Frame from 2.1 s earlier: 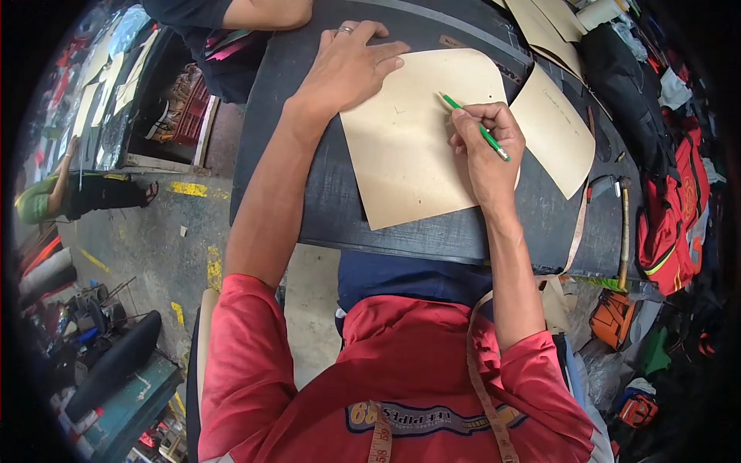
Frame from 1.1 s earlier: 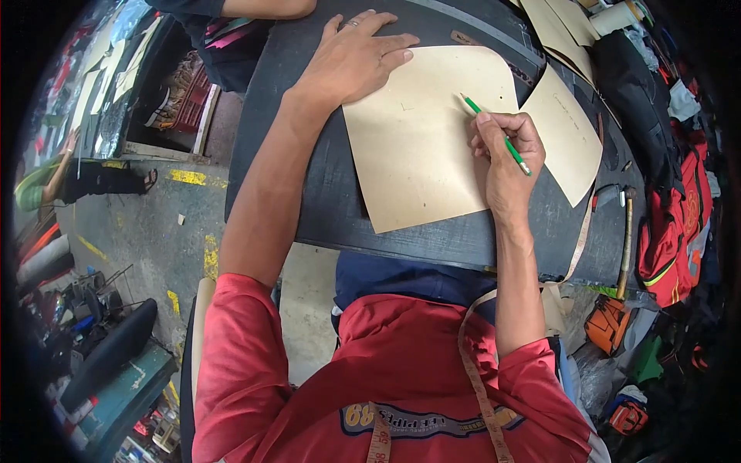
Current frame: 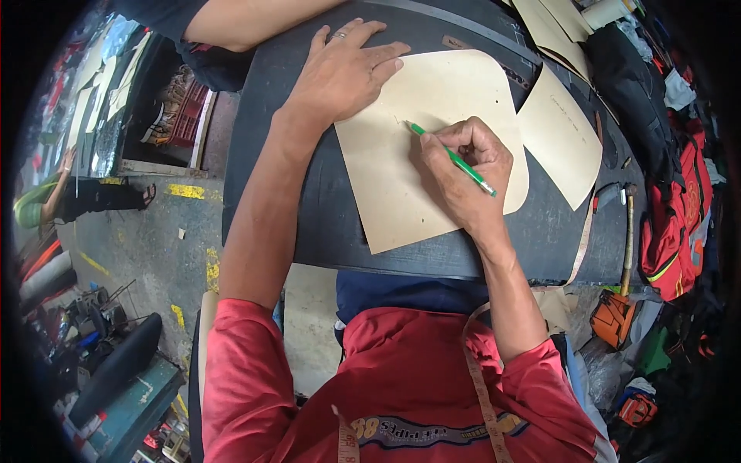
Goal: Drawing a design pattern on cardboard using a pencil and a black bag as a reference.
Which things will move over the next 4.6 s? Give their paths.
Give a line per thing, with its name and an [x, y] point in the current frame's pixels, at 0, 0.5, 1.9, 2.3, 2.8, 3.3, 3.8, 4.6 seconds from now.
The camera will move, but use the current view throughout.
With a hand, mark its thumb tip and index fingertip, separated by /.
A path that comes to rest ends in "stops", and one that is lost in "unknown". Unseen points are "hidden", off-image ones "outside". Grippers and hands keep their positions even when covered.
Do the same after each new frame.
green pencil: [450, 157] [459, 148] [439, 172] [438, 174] [441, 173] [455, 159] [422, 175] [399, 172]
right hand: [427, 137]/[440, 152] [439, 130]/[452, 144] [422, 153]/[436, 167] [420, 154]/[435, 170] [421, 154]/[435, 169] [438, 141]/[448, 155] [404, 159]/[419, 172] [383, 155]/[397, 162]

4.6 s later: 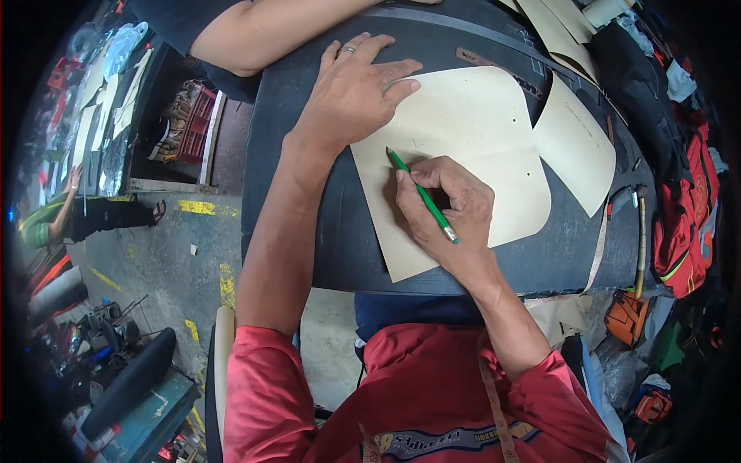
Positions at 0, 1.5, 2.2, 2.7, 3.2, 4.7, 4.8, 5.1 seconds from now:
green pencil: [421, 194] [429, 193] [440, 189] [419, 194] [421, 195] [414, 208] stops
right hand: [404, 177]/[420, 184] [414, 173]/[426, 180] [423, 169]/[436, 180] [400, 178]/[417, 186] [402, 176]/[419, 186] [398, 189]/[416, 199] [396, 190]/[414, 198] [394, 190]/[409, 198]

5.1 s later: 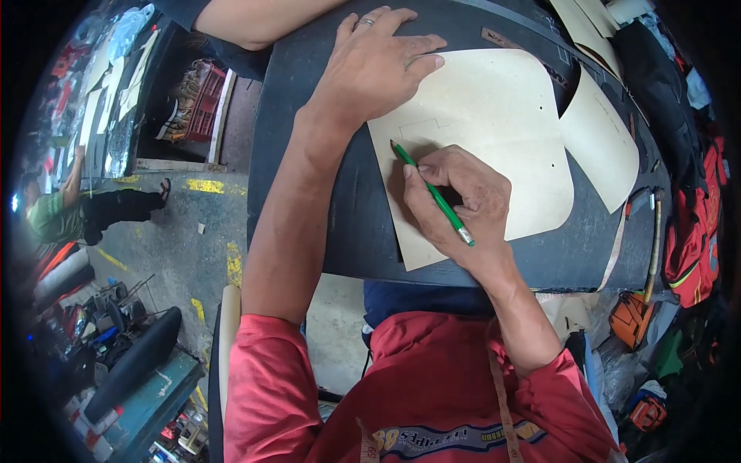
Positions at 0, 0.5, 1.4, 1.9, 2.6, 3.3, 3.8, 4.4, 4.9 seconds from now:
green pencil: [432, 192] [435, 191] [436, 191] [479, 194] [476, 195] [484, 192] [506, 174] [495, 171] [494, 175]
right hand: [412, 172]/[429, 181] [416, 170]/[436, 184] [417, 173]/[434, 183] [461, 168]/[479, 189] [459, 169]/[478, 187] [467, 167]/[482, 185] [485, 152]/[498, 167] [472, 152]/[487, 171] [474, 159]/[489, 177]

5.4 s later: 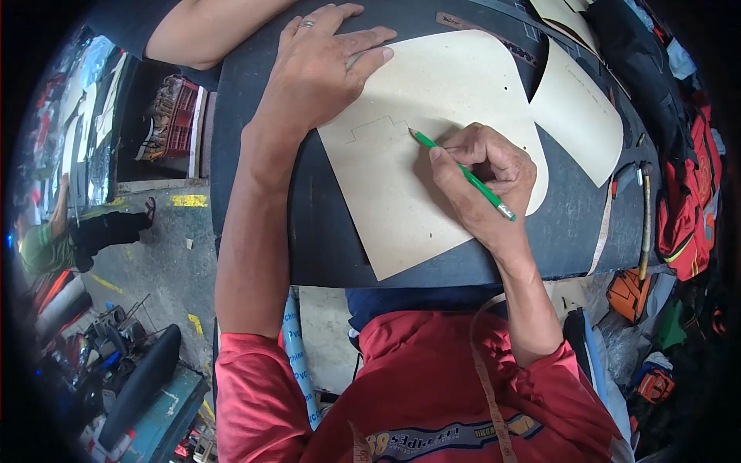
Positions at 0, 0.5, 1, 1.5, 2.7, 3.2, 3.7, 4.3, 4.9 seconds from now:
green pencil: [462, 172] [459, 178] [415, 182] [413, 182] [421, 187] [401, 187] [403, 202] [411, 200] [401, 203]
right hand: [436, 156]/[460, 175] [432, 159]/[457, 179] [388, 167]/[410, 180] [388, 166]/[406, 179] [395, 173]/[412, 183] [378, 171]/[399, 181] [380, 184]/[401, 191] [388, 182]/[409, 193] [377, 185]/[397, 194]

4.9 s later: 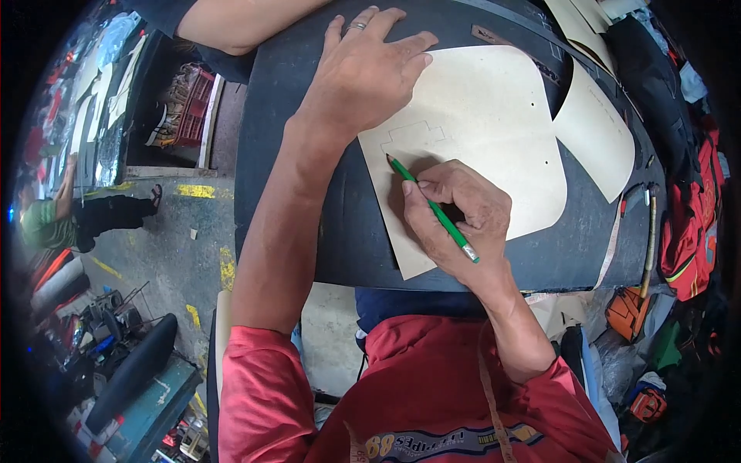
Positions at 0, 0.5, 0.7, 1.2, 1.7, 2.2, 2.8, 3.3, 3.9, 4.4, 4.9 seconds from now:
green pencil: [432, 206] [433, 204] [430, 206] [441, 206] [451, 203] [463, 200] [466, 196] [474, 196] [609, 292] [618, 439] [520, 100]
cardboard pattern with rounded corners and two holes: [460, 153] [460, 153] [460, 153] [460, 153] [460, 153] [460, 153] [460, 153] [460, 153] [470, 143] [490, 132] [487, 124]
left hand: [423, 58]/[427, 34] [426, 58]/[433, 34] [419, 58]/[426, 34] [423, 59]/[427, 39] [417, 59]/[423, 42] [418, 58]/[424, 41] [418, 58]/[425, 41] [419, 59]/[423, 37] [446, 57]/[445, 36] [524, 62]/[512, 32] [456, 136]/[450, 86]
right hand: [409, 187]/[429, 197] [411, 187]/[430, 197] [409, 187]/[428, 199] [421, 182]/[440, 198] [434, 180]/[449, 193] [448, 174]/[464, 190] [452, 168]/[469, 187] [458, 171]/[477, 195] [613, 308]/[571, 254] [639, 367]/[603, 378] [491, 112]/[500, 79]

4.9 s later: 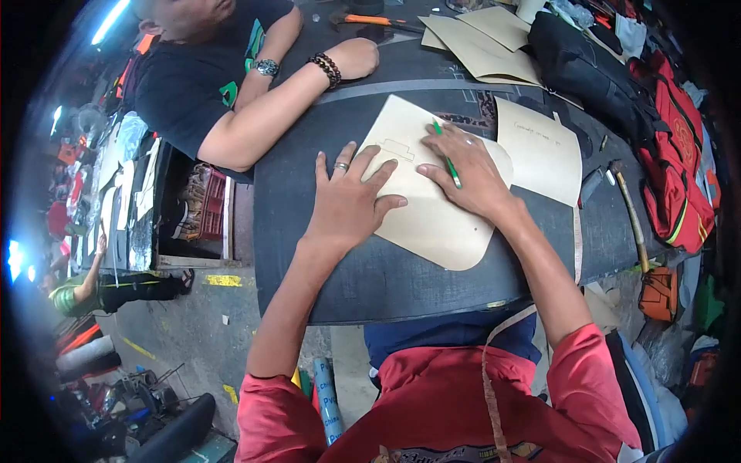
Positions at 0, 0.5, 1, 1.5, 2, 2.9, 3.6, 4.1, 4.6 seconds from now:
green pencil: [446, 154] [452, 204] [568, 443] [464, 112] [461, 128] [463, 133] [467, 136] [470, 142] [472, 145]
cardboard pattern with rounded corners and two holes: [426, 183] [412, 175] [401, 179] [424, 185] stops
left hand: [401, 200]/[389, 164] [372, 150]/[395, 131] [402, 158]/[413, 136] [442, 173]/[438, 144] [424, 182]/[432, 163] [422, 184]/[429, 162] [416, 179]/[428, 164] [413, 179]/[427, 169] [413, 181]/[427, 171]
right hand: [424, 173]/[428, 143] [430, 208]/[447, 184] outside/[517, 441] [452, 106]/[439, 106] [443, 127]/[451, 130] [442, 130]/[462, 137] [445, 133]/[464, 140] [449, 140]/[466, 144] [452, 143]/[468, 148]

